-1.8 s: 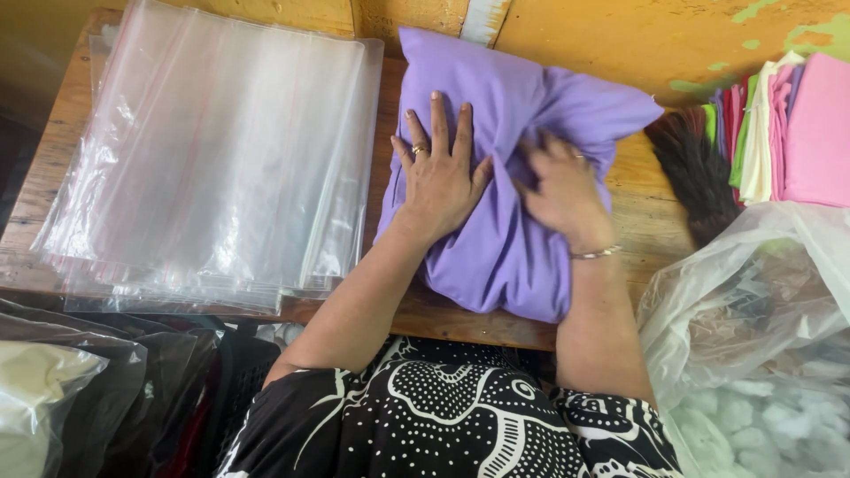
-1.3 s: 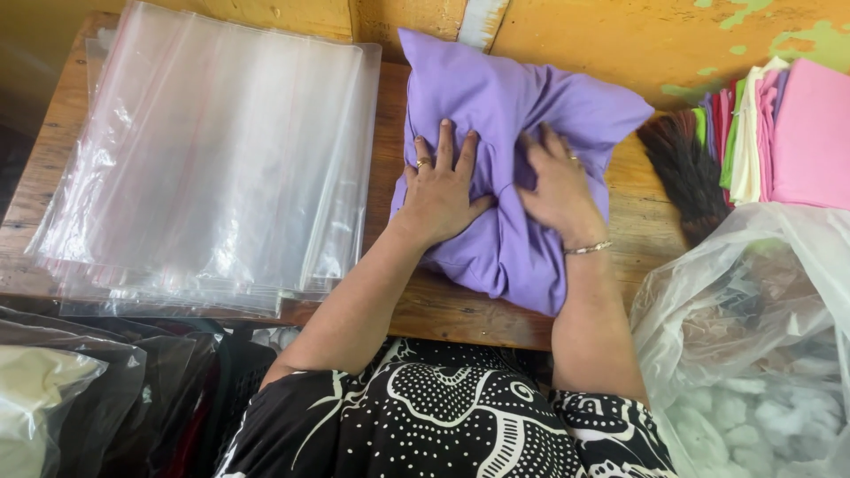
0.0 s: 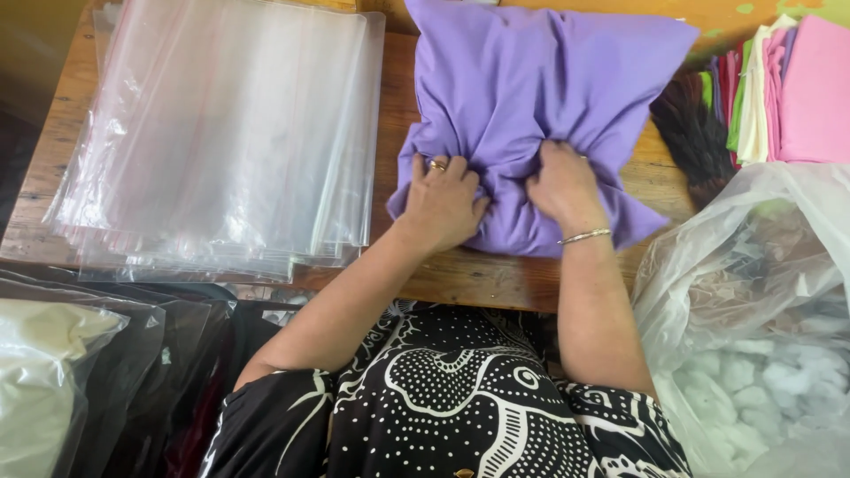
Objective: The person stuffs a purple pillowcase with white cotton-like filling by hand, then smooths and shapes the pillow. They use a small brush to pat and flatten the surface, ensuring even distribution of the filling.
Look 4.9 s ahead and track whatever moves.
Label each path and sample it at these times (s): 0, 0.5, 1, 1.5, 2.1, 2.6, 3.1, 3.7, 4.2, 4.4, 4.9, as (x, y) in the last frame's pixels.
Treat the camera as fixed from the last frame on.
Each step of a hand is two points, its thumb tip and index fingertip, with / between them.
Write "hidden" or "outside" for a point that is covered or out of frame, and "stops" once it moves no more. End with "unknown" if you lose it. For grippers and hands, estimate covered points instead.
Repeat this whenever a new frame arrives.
purple pillow: (526, 130) (525, 129) (530, 133) (535, 137) (529, 139) (523, 141) (527, 160) (529, 154) (530, 173) (525, 178) (527, 188)
left hand: (484, 204)/(470, 187) (466, 192)/(451, 164) (495, 232)/(507, 194) (490, 236)/(502, 207) (518, 263)/(516, 226) (495, 267)/(486, 217) (466, 241)/(456, 236) (499, 239)/(496, 185) (494, 212)/(499, 177) (499, 244)/(517, 147) (504, 224)/(511, 187)
right hand: (536, 175)/(543, 156) (556, 157)/(572, 157) (537, 206)/(538, 195) (538, 206)/(535, 195) (555, 236)/(561, 229) (553, 231)/(549, 226) (618, 225)/(621, 221) (538, 189)/(569, 153) (604, 190)/(620, 183) (581, 235)/(629, 153) (540, 201)/(550, 184)

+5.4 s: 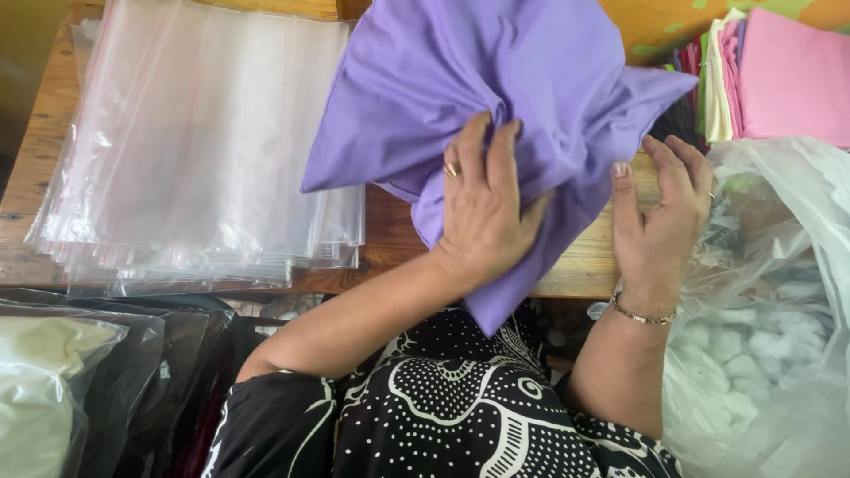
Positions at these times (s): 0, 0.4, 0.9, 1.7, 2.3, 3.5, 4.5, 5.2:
purple pillow: (489, 119) (485, 146) (485, 145) (486, 192) (501, 183) (497, 192) stops
left hand: (543, 193)/(514, 123) (495, 160)/(467, 92) (469, 164)/(443, 154) (475, 165)/(456, 114) (486, 177)/(471, 130) (490, 175)/(470, 128) (498, 175)/(474, 124) (501, 181)/(491, 133)
right hand: (621, 165)/(645, 139) (520, 198)/(552, 165) (514, 175)/(540, 184) (489, 145)/(502, 117) (527, 120)/(546, 97) (584, 114)/(597, 109) (614, 108)/(627, 101) (581, 111)/(605, 86)

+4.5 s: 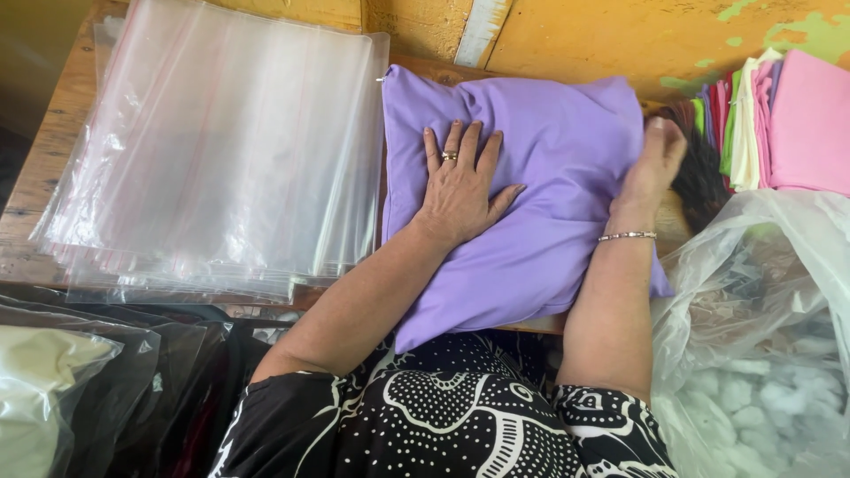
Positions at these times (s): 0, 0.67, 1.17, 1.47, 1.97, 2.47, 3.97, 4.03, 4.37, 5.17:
purple pillow: (518, 204) (523, 205) (519, 206) (507, 217) (510, 214) (509, 211) (509, 204) (513, 195) (516, 193) (530, 148)
left hand: (522, 189)/(501, 136) (524, 195)/(517, 146) (488, 170)/(459, 119) (488, 176)/(483, 169) (483, 175)/(481, 165) (499, 174)/(482, 137) (479, 185)/(480, 171) (468, 169)/(466, 154) (498, 225)/(483, 154) (508, 192)/(491, 137)
right hand: (643, 128)/(656, 122) (610, 129)/(637, 106) (547, 135)/(576, 111) (492, 151)/(492, 143) (508, 162)/(507, 143) (515, 144)/(517, 124) (524, 168)/(528, 147) (543, 152)/(556, 139) (517, 203)/(540, 146) (575, 153)/(626, 126)

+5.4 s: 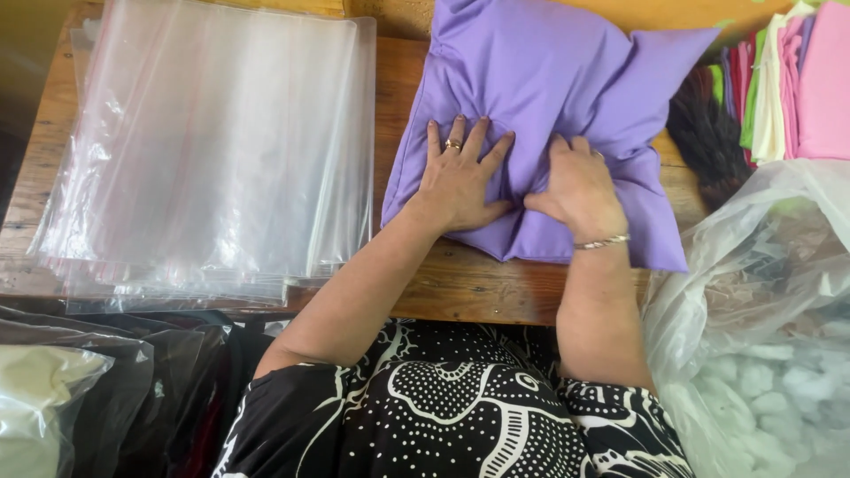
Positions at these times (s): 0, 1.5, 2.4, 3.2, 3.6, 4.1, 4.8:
purple pillow: (539, 135) (503, 119) (520, 115) (527, 158) (536, 181) (545, 127) (523, 144)
left hand: (508, 208)/(510, 137) (488, 213)/(470, 113) (478, 197)/(474, 134) (483, 155)/(461, 127) (468, 152)/(430, 160) (476, 55)/(459, 33) (469, 125)/(434, 49)
right hand: (520, 204)/(552, 145) (540, 191)/(557, 133) (507, 170)/(542, 123) (529, 166)/(528, 134) (662, 122)/(699, 129) (678, 88)/(699, 79) (596, 163)/(648, 103)

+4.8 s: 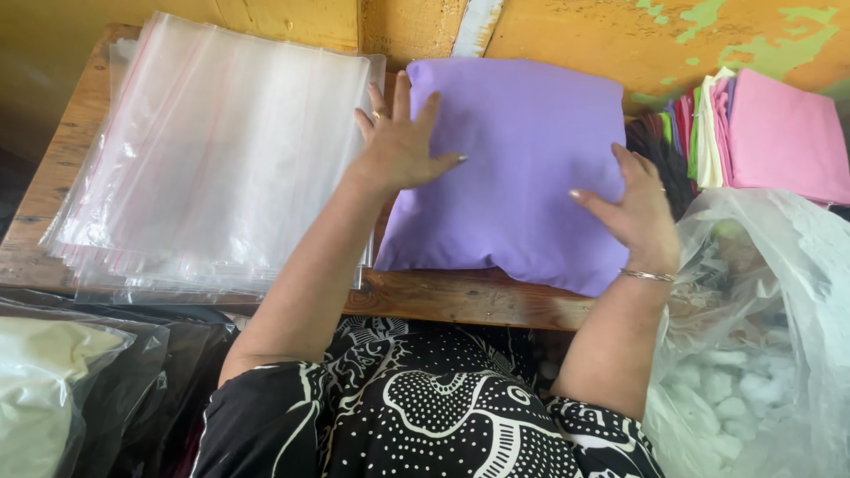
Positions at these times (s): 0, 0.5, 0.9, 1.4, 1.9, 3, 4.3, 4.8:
purple pillow: (511, 175) (510, 190) (491, 210) (498, 193) (496, 211) (491, 211) (492, 198) (495, 197)
left hand: (465, 156)/(434, 91) (466, 202)/(462, 185) (533, 192)/(527, 137) (522, 191)/(513, 155) (515, 211)/(505, 173) (505, 191)/(497, 158) (536, 219)/(532, 164) (527, 216)/(519, 169)
right hand: (575, 193)/(616, 144) (527, 205)/(550, 208) (527, 196)/(544, 162) (535, 145)/(556, 125) (522, 161)/(549, 137) (543, 152)/(559, 138) (546, 145)/(559, 125) (508, 165)/(529, 143)

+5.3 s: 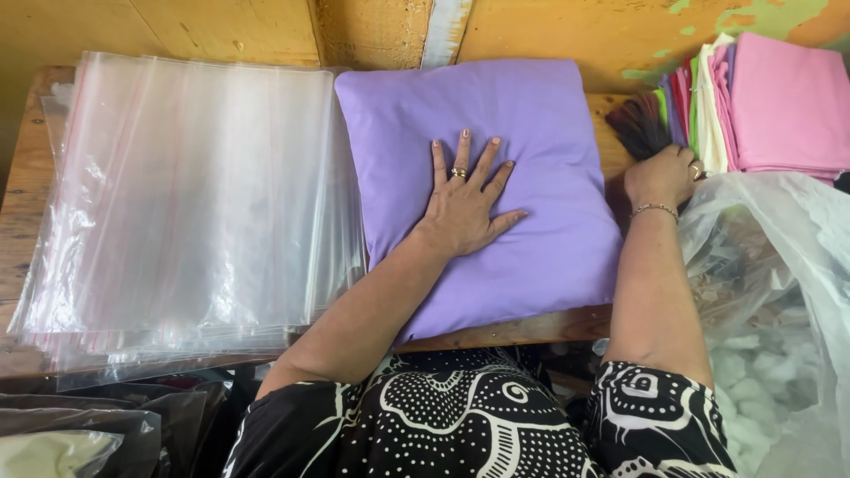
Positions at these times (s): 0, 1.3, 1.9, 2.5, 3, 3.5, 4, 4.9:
purple pillow: (481, 197) (478, 190) (480, 198) (474, 181) (494, 163) (460, 195) (464, 204) (470, 207)
dark feather brush: (648, 143) (607, 188) (544, 169) (600, 184) (630, 73) (509, 122) (593, 147) (431, 190)
left hand: (525, 214)/(510, 162) (507, 169)/(484, 137) (472, 162)/(454, 117) (492, 170)/(463, 131) (470, 103)/(458, 105) (471, 117)/(436, 85) (467, 177)/(439, 135) (443, 168)/(440, 147)
right hand: (652, 168)/(674, 152) (615, 171)/(619, 179) (554, 157)/(556, 148) (571, 195)/(610, 206) (608, 125)/(641, 87) (520, 156)/(516, 121) (591, 165)/(594, 159) (478, 266)/(475, 221)

